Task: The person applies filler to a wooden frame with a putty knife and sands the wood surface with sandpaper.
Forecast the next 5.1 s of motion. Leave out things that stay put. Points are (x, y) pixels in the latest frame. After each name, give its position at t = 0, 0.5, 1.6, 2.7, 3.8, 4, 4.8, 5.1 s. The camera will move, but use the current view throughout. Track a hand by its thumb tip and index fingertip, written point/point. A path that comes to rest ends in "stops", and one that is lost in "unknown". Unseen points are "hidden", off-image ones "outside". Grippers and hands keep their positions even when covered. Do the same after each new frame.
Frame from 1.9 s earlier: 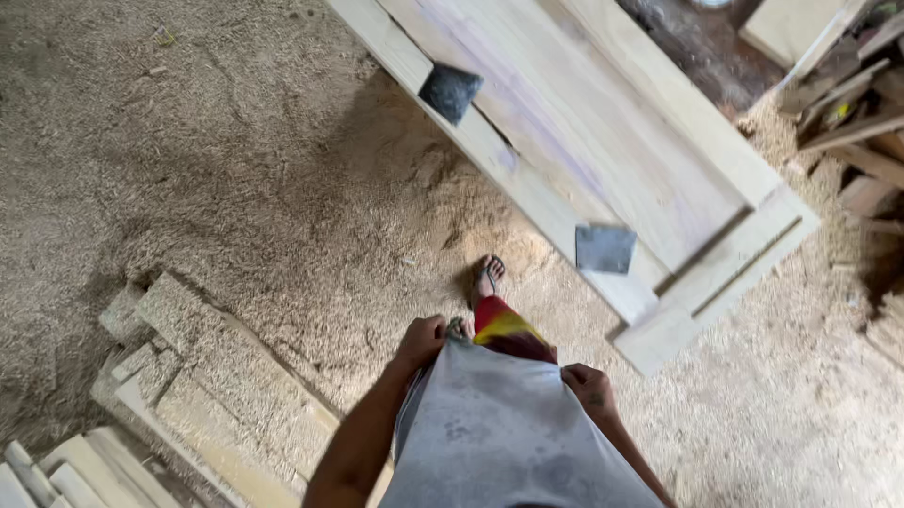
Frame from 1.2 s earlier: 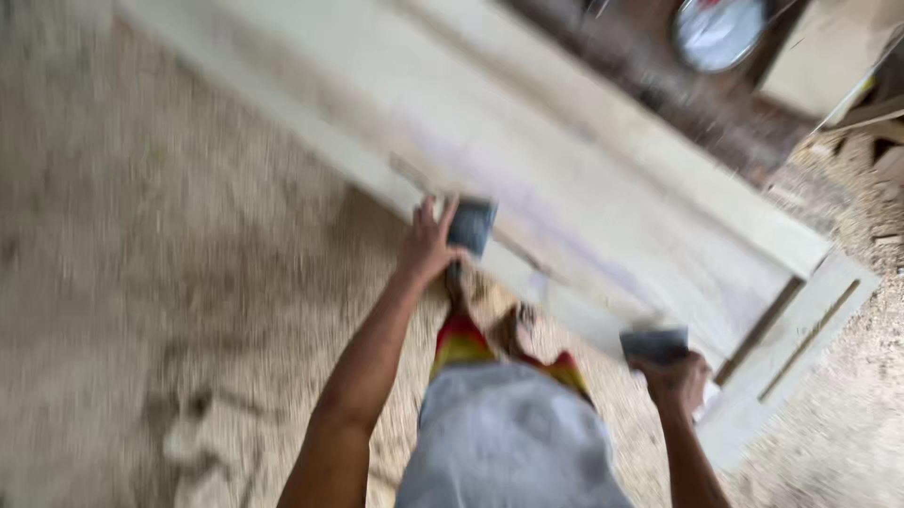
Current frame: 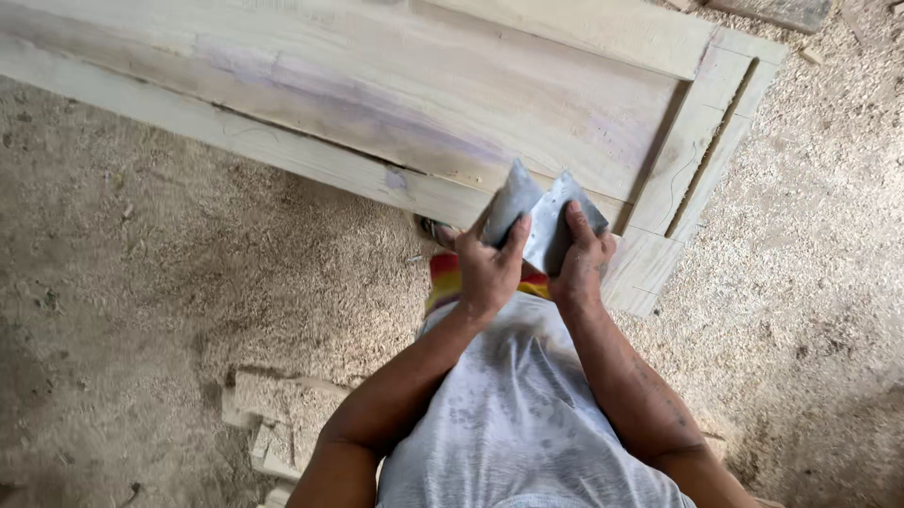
dark gray metal putty scraper: (508, 203) (508, 232) (500, 240) (412, 319) (333, 296) (353, 315) (287, 346) (256, 341)
light gray metal putty scraper: (562, 223) (561, 234) (530, 218) (421, 226) (352, 265) (333, 236) (282, 217) (213, 260)
left hand: (527, 216)/(522, 202) (525, 236)/(521, 227) (510, 277)/(519, 242) (370, 328)/(380, 318) (283, 336)/(292, 316) (306, 350)/(315, 335) (284, 396)/(242, 382) (243, 385)/(207, 369)
right hand: (575, 200)/(572, 199) (561, 209)/(560, 204) (539, 198)/(529, 204) (387, 212)/(392, 233) (324, 301)/(332, 309) (304, 253)/(311, 265) (245, 225)/(254, 218) (167, 263)/(186, 263)

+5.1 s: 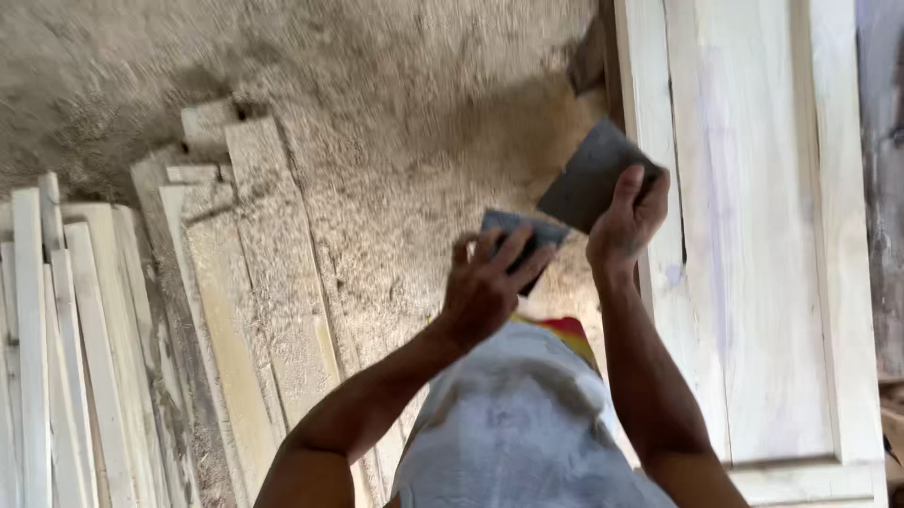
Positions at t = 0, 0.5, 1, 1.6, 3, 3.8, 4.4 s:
dark gray metal putty scraper: (524, 243) (549, 265) (497, 176) (556, 297) (584, 160) (756, 233) (896, 209)
light gray metal putty scraper: (599, 178) (616, 220) (568, 271) (595, 245) (670, 297) (822, 402) (862, 401)
left hand: (519, 270)/(550, 241) (539, 296)/(573, 267) (493, 174)/(489, 156) (549, 261)/(547, 273) (584, 161)/(594, 130) (752, 242)/(770, 240) (903, 201)/(893, 195)
right hand: (636, 162)/(625, 172) (653, 203)/(640, 216) (576, 251)/(568, 243) (578, 236)/(574, 259) (685, 295)/(682, 284) (831, 402)/(836, 402) outside/(870, 419)

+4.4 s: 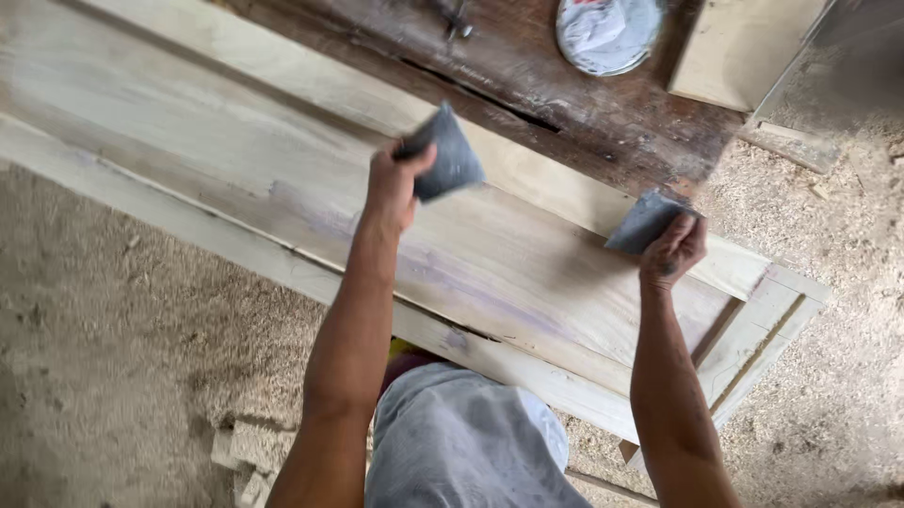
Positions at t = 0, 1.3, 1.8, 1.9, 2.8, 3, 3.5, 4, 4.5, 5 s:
dark gray metal putty scraper: (442, 154) (548, 5) (533, 45) (539, 40) (556, 61) (568, 58) (587, 4) (547, 108) (501, 67) outside
light gray metal putty scraper: (650, 224) (618, 115) (617, 107) (618, 107) (615, 110) (611, 111) (621, 124) (589, 122) (606, 147) (600, 183)
left hand: (433, 153)/(431, 143) (562, 41)/(580, 43) (547, 12)/outside (544, 4)/(544, 3) (561, 29)/(563, 2) (579, 37)/(577, 3) outside (528, 142)/(568, 125) (490, 91)/(521, 72) (565, 10)/(584, 3)
right hand: (691, 215)/(674, 225) (628, 71)/(617, 95) (633, 68)/(627, 78) (632, 67)/(626, 77) (631, 70)/(625, 77) (632, 72)/(622, 82) (638, 114)/(628, 113) (609, 113)/(597, 104) (626, 142)/(611, 139) (620, 169)/(606, 158)

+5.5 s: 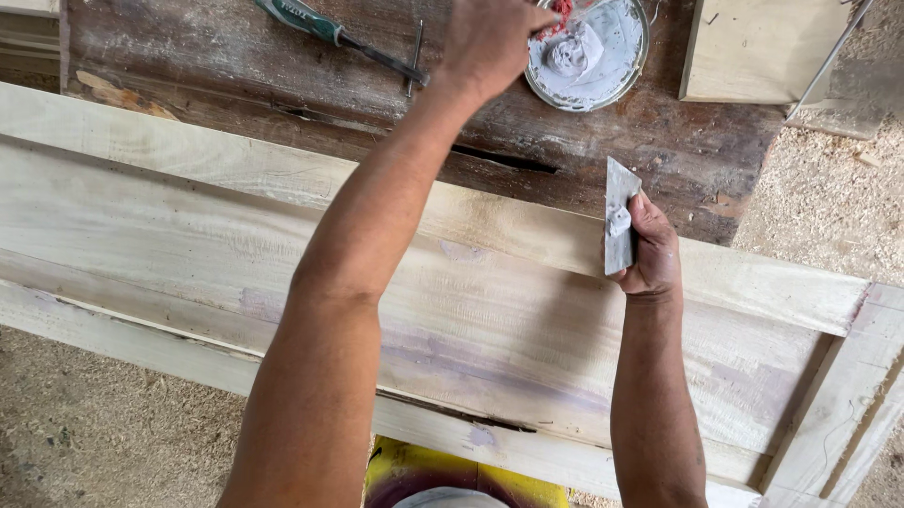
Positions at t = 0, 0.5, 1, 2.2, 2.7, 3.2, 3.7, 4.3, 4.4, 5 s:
dark gray metal putty scraper: (537, 11) (398, 272) (312, 493) (508, 34) (405, 192) outside outside outside outside outside
light gray metal putty scraper: (620, 216) (515, 255) (474, 375) (668, 245) (590, 264) (397, 500) outside outside outside outside
left hand: (526, 31)/(554, 17) (393, 299)/(427, 261) outside/(307, 491) (488, 59)/(520, 37) (390, 221)/(402, 138) outside outside outside outside outside
right hand: (642, 197)/(621, 187) (538, 234)/(516, 217) (484, 360)/(465, 342) (692, 229)/(674, 215) (610, 248)/(594, 234) (392, 483)/(370, 473) outside outside outside outside

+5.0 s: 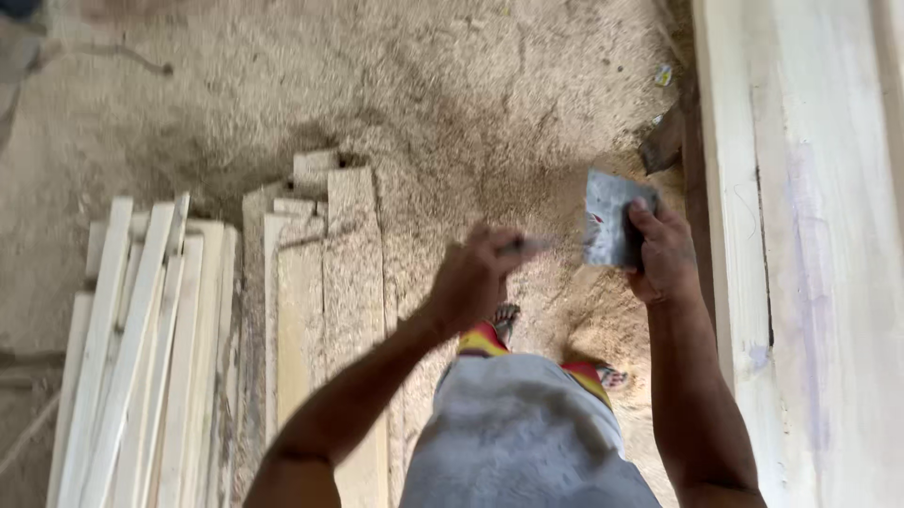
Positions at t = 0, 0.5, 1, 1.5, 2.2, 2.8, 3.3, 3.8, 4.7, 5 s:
dark gray metal putty scraper: (523, 247) (520, 239) (529, 222) (528, 230) (538, 234) (531, 237) (565, 233) (545, 219) (544, 229) (549, 221)
light gray metal putty scraper: (619, 220) (612, 192) (584, 224) (587, 217) (629, 211) (619, 194) (601, 198) (620, 213) (626, 234) (614, 217)
left hand: (505, 265)/(551, 240) (520, 263)/(565, 240) (525, 256)/(562, 234) (515, 239)/(547, 219) (526, 276)/(567, 240) (519, 270)/(562, 242) (551, 248)/(590, 227) (526, 272)/(573, 236) (532, 263)/(584, 236) (530, 258)/(581, 242)
right hand: (636, 203)/(623, 201) (638, 170)/(627, 168) (601, 199)/(594, 183) (608, 189)/(593, 191) (644, 191)/(634, 181) (643, 178)/(626, 174) (626, 172)/(618, 195) (646, 193)/(634, 190) (653, 213)/(646, 203) (636, 205)/(629, 196)

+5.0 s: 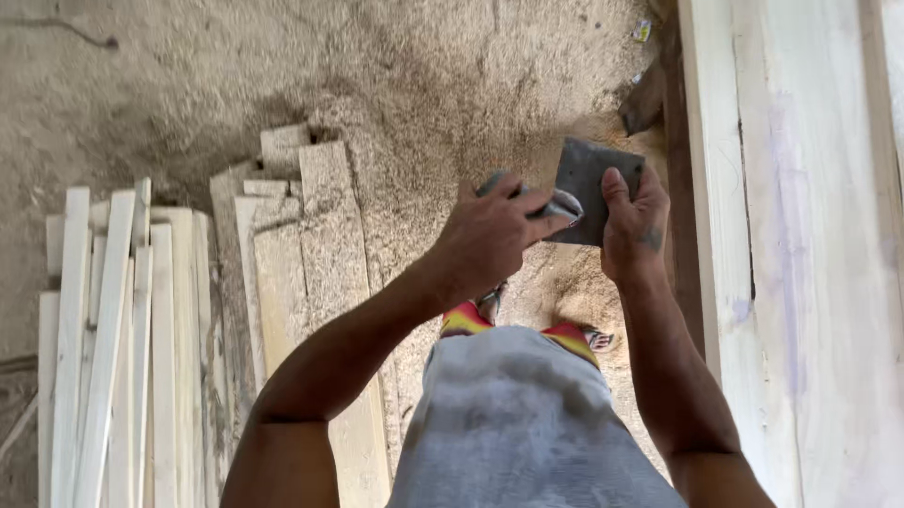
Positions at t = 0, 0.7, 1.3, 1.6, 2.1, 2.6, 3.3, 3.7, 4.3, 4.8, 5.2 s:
dark gray metal putty scraper: (530, 202) (531, 222) (531, 238) (535, 235) (543, 230) (542, 234) (537, 245) (604, 293) (727, 308) (769, 350) (775, 321)
light gray metal putty scraper: (593, 193) (594, 184) (613, 205) (575, 218) (601, 201) (603, 231) (610, 262) (642, 282) (739, 348) (778, 386) (800, 382)
left hand: (513, 242)/(563, 220) (518, 251)/(575, 247) (523, 269)/(557, 244) (524, 238)/(566, 224) (518, 249)/(573, 219) (505, 270)/(556, 238) (513, 257)/(567, 241) (583, 289)/(616, 306) (700, 334)/(738, 329) (756, 349)/(787, 375) (759, 346)/(782, 347)
right hand: (615, 179)/(607, 171) (628, 154)/(610, 161) (634, 188)/(617, 182) (599, 186)/(584, 189) (624, 188)/(614, 182) (624, 208)/(619, 202) (634, 241)/(621, 237) (690, 281)/(675, 278) (765, 347)/(752, 343) (797, 396)/(785, 389) (829, 391)/(813, 385)

